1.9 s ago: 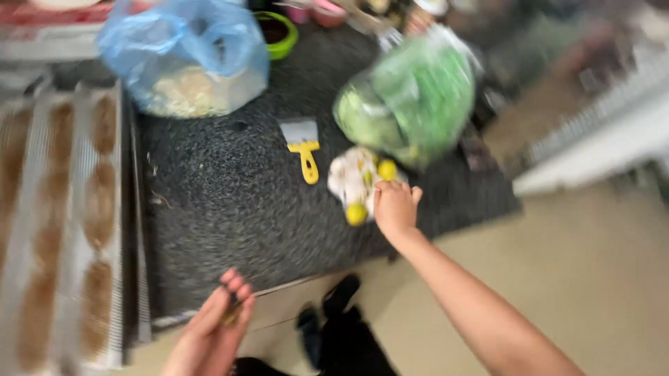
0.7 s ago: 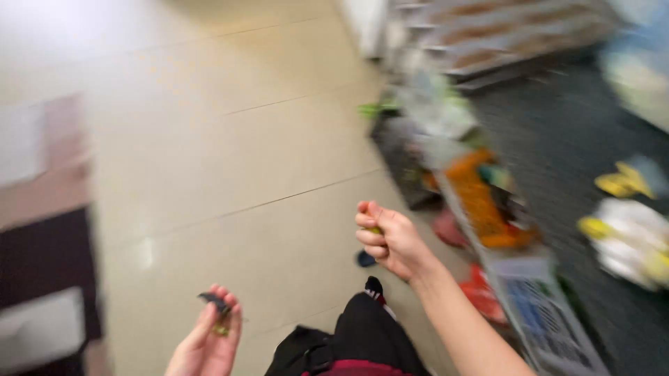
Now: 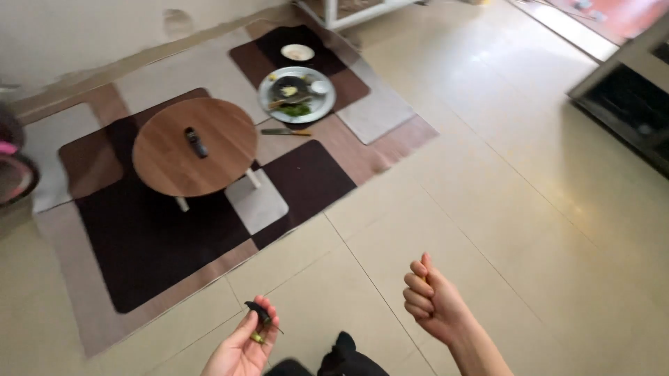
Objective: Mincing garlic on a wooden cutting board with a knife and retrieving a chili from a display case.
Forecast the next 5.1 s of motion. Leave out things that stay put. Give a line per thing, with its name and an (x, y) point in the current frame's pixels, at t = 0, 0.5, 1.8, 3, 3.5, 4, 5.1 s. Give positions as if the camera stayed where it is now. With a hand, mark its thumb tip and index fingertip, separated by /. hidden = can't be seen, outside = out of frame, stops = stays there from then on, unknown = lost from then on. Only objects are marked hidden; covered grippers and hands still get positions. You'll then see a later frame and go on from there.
yellow-green chili with orange tip: (392, 335) (294, 124) outside outside (227, 13) (286, 69) (287, 76)
dark purple chili: (258, 310) (198, 198) outside outside (276, 39) (292, 71) (297, 73)
small green chilies: (257, 338) (204, 210) outside hidden hidden (282, 52) hidden
left hand: (255, 315)/(263, 299) (193, 194)/(199, 191) outside outside outside (282, 53)/(282, 57) (290, 75)/(290, 76)
right hand: (424, 255)/(423, 277) (292, 111)/(294, 124) outside outside (231, 21)/(227, 22) (287, 69)/(285, 70) (280, 76)/(281, 81)

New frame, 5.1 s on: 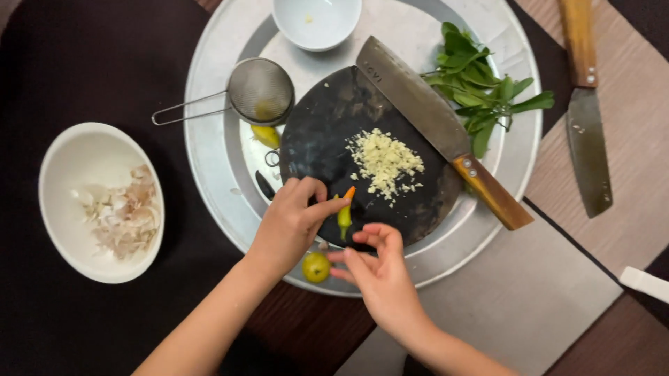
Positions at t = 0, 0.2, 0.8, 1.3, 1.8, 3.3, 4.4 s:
yellow-green chili with orange tip: (345, 212) (345, 212) (360, 201) (393, 111) (329, 20) stops
small green chilies: hidden hidden (301, 210) (325, 208) (339, 212) (338, 212) hidden
broad knife with wooden handle: (436, 125) (436, 125) (436, 125) (436, 125) hidden (403, 172) (347, 207)
left hand: (320, 201)/(347, 198) (311, 209)/(326, 200) (299, 217)/(298, 206) (321, 215)/(321, 209) (332, 216)/(333, 215) (341, 226)/(328, 201) (333, 205)/(330, 219)
right hand: (350, 252)/(363, 236) (345, 264)/(352, 251) (350, 221)/(367, 204) (393, 128)/(407, 114) (343, 37)/(351, 2) (417, 245)/(425, 211) (404, 287)/(380, 233)

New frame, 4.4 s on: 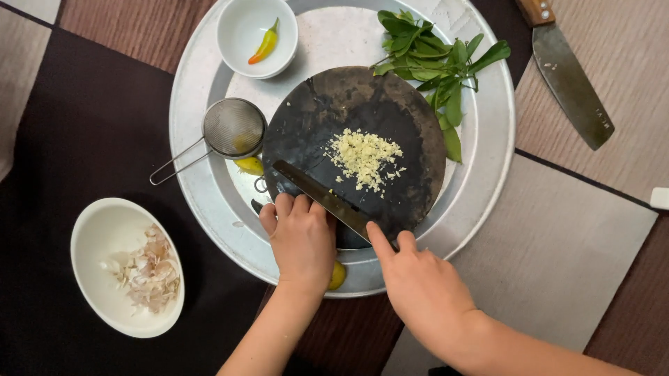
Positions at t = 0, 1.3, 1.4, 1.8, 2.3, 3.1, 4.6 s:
broad knife with wooden handle: (341, 209) (331, 208) (324, 199) (325, 203) (321, 201) stops
right hand: (411, 270)/(375, 225) (393, 260)/(363, 219) (394, 256)/(361, 214) (394, 260)/(362, 216) (394, 252)/(359, 210) (391, 252)/(358, 210) (391, 260)/(358, 216)

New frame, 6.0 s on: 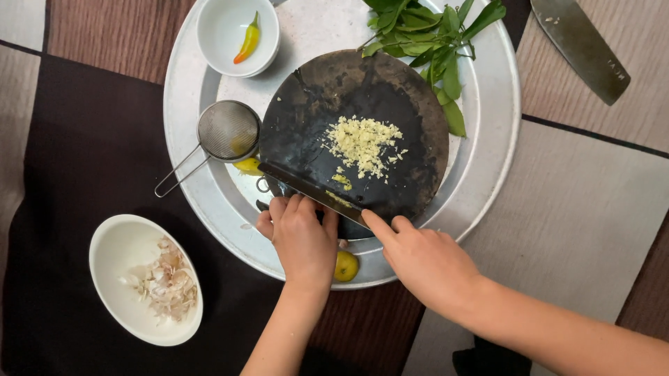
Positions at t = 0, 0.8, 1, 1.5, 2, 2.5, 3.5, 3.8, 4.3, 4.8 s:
yellow-green chili with orange tip: (250, 42) (250, 42) (250, 42) (250, 42) (250, 42) (250, 42) (250, 42) (250, 42) (250, 42) (232, 13)
small green chilies: (340, 190) (333, 191) (339, 190) (343, 189) (345, 188) (344, 188) (351, 168) (353, 162) hidden hidden
broad knife with wooden handle: (329, 201) (342, 186) (341, 192) (342, 199) (338, 198) (335, 197) (363, 168) (336, 216) (358, 166) (354, 169)
left hand: (328, 205)/(321, 218) (317, 208)/(315, 210) (325, 207)/(324, 207) (344, 204)/(325, 211) (343, 204)/(327, 213) (343, 202)/(326, 213) (276, 229)/(272, 231) (271, 242)/(260, 248) (230, 84)/(230, 83) (244, 33)/(236, 21)
right hand: (391, 250)/(368, 213) (398, 231)/(380, 209) (399, 239)/(379, 214) (399, 253)/(380, 214) (420, 254)/(376, 210) (417, 253)/(375, 211) (405, 219)/(391, 196) (393, 262)/(371, 235) (408, 220)/(390, 189) (410, 222)/(390, 191)

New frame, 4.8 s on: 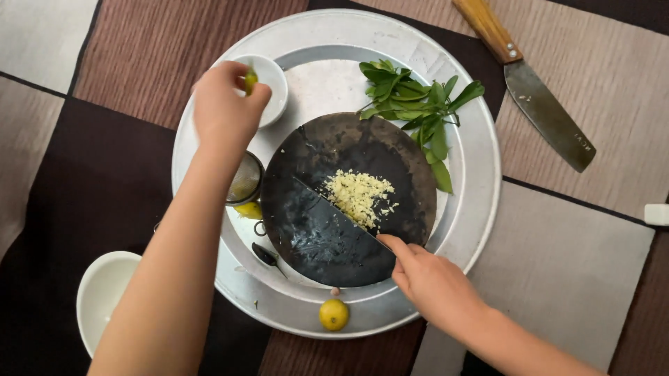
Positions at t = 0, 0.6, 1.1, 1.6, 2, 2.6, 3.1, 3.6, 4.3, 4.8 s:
yellow-green chili with orange tip: (250, 79) (334, 244) (334, 229) (336, 219) stops
broad knife with wooden handle: (350, 218) (344, 225) (346, 238) (333, 222) (338, 229) (334, 226) (335, 230) (337, 232) (330, 226) (328, 226)
left hand: (258, 96)/(252, 85) (337, 260)/(330, 254) (337, 259)/(340, 240) (332, 263)/(339, 253) (334, 263)/(341, 248) (334, 260)/(338, 253) (336, 259)/(338, 258) (336, 256)/(338, 251) (334, 255)/(336, 258) (333, 253)/(336, 258)
right hand: (401, 273)/(383, 241) (392, 281)/(378, 244) (414, 304)/(384, 255) (404, 282)/(372, 239) (408, 290)/(375, 245) (407, 284)/(372, 240) (406, 287)/(372, 242) (406, 291)/(373, 245) (405, 286)/(370, 240) (406, 285)/(369, 241)

